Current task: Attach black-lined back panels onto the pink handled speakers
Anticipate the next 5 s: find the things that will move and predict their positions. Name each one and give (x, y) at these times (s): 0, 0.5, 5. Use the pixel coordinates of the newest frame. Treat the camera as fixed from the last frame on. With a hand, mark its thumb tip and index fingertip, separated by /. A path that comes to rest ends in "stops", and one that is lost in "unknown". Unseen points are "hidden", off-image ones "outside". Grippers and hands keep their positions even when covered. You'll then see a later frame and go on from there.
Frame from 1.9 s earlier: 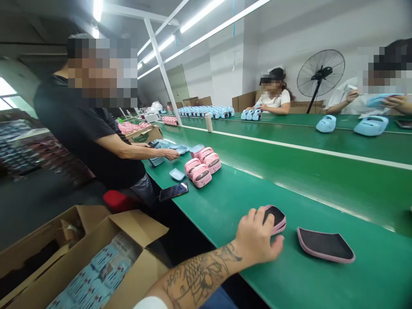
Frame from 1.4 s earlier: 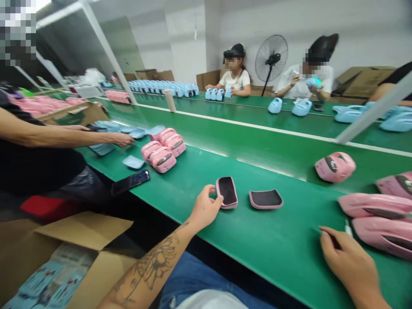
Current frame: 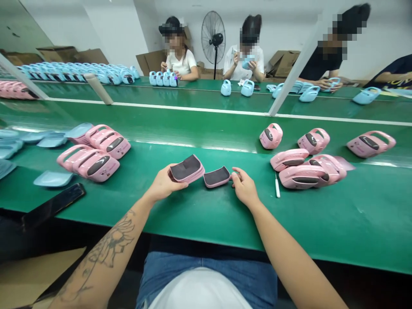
stack of black-lined pink panels: (187, 170) (218, 168) (218, 175)
left hand: (190, 184)/(183, 167) (218, 182)/(214, 164) (195, 270)/(204, 251)
right hand: (233, 173)/(231, 169) (237, 170)/(233, 167) (173, 260)/(176, 254)

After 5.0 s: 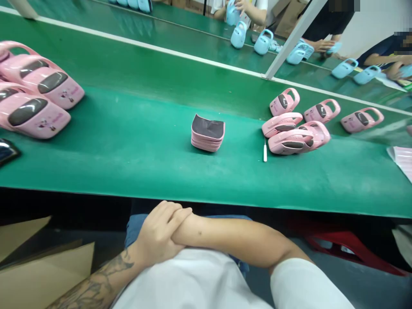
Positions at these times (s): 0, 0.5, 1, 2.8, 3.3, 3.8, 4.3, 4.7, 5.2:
stack of pink panels with blue top panel: hidden outside outside outside outside outside (21, 137) (179, 169) (192, 178)

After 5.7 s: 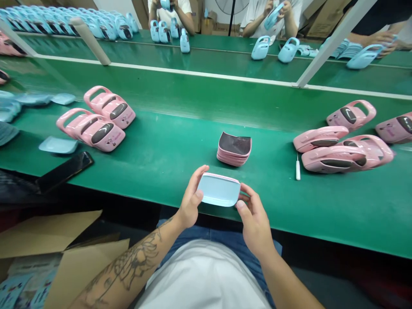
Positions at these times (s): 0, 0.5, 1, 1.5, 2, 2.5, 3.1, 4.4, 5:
stack of pink panels with blue top panel: (219, 190) (199, 168) (195, 145) stops
left hand: (200, 189)/(206, 167) (183, 162)/(190, 152) (183, 133)/(187, 133) (188, 134)/(191, 132) (187, 136)/(184, 136) (186, 138)/(183, 140) (216, 169)/(223, 158) (229, 162)/(234, 148) (224, 174)/(229, 174)
right hand: (239, 199)/(239, 185) (209, 182)/(215, 162) (196, 160)/(205, 143) (202, 163)/(211, 144) (221, 173)/(220, 167) (220, 171)/(219, 162) (241, 148)/(237, 139) (248, 147)/(244, 141) (260, 148)/(262, 145)

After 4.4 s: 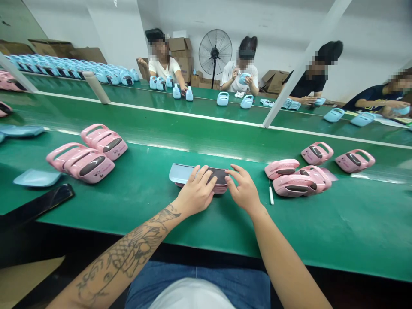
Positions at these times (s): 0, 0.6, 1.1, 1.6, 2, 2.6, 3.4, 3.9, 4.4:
left hand: (213, 191)/(217, 179) (209, 203)/(213, 203) (225, 209)/(222, 210) (227, 212)/(223, 211) (226, 210)/(223, 210) (226, 207)/(224, 206) stops
right hand: (227, 178)/(224, 173) (239, 178)/(241, 175) (242, 182)/(237, 183) (233, 185)/(231, 188) (233, 189)/(236, 199) (226, 197)/(230, 204) (226, 200)/(228, 206) stops

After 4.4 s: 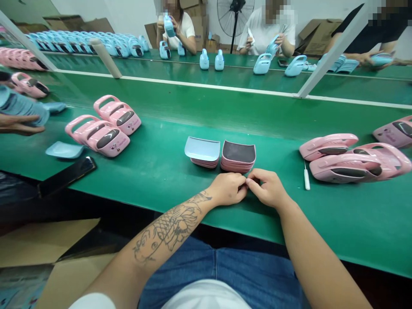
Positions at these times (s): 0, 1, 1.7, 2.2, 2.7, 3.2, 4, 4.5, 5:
left hand: (246, 187)/(242, 188) (246, 187)/(242, 189) (246, 188)/(243, 189) (246, 195)/(240, 194) (246, 195)/(241, 193) (242, 188)/(240, 192) stops
right hand: (247, 180)/(249, 186) (247, 180)/(252, 189) (246, 180)/(252, 190) (244, 185)/(251, 197) (242, 185)/(250, 195) (244, 182)/(248, 192) stops

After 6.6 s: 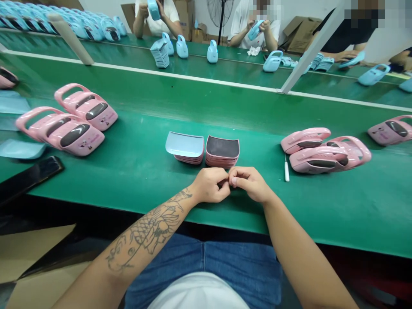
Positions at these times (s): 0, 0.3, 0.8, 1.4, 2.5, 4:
left hand: (227, 183)/(224, 188) (232, 188)/(224, 187) (235, 188)/(234, 178) (246, 194)/(247, 190) (208, 280)/(213, 287) (202, 267)/(206, 268)
right hand: (230, 181)/(232, 186) (240, 178)/(239, 185) (255, 161)/(246, 172) (282, 155)/(249, 167) (246, 229)/(200, 213) (236, 277)/(204, 222)

